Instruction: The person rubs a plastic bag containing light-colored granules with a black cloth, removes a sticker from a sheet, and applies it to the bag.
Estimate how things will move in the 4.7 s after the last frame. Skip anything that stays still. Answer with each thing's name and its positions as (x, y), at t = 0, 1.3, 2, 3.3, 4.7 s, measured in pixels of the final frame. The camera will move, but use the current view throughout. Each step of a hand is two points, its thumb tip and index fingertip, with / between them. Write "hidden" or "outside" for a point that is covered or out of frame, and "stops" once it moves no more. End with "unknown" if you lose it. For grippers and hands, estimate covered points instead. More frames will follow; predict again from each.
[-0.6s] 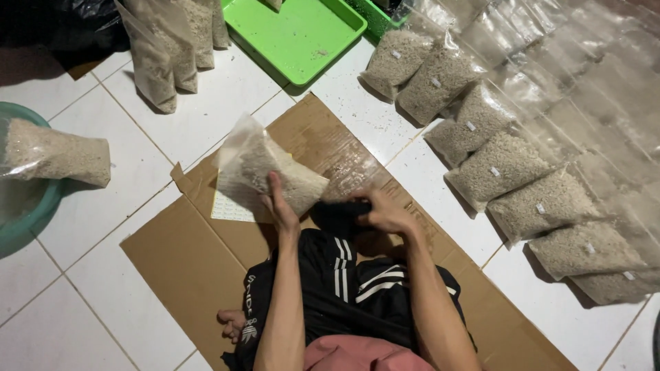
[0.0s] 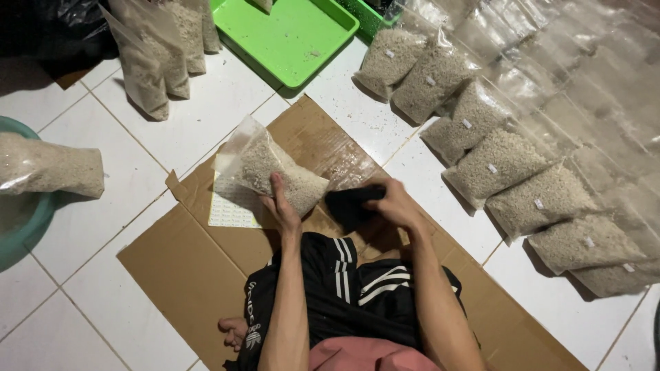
clear plastic bag of light granules: (270, 173) (259, 179) (286, 170) (375, 163) (366, 172)
black cloth: (353, 204) (327, 127) (378, 105) (372, 178) (403, 153)
left hand: (280, 173)/(260, 174) (262, 189)/(262, 186) (295, 186)/(278, 177) (372, 178)/(348, 145) (431, 163)/(423, 131)
right hand: (364, 204)/(357, 188) (343, 123)/(339, 108) (374, 127)/(381, 106) (411, 164)/(367, 158) (400, 168)/(406, 151)

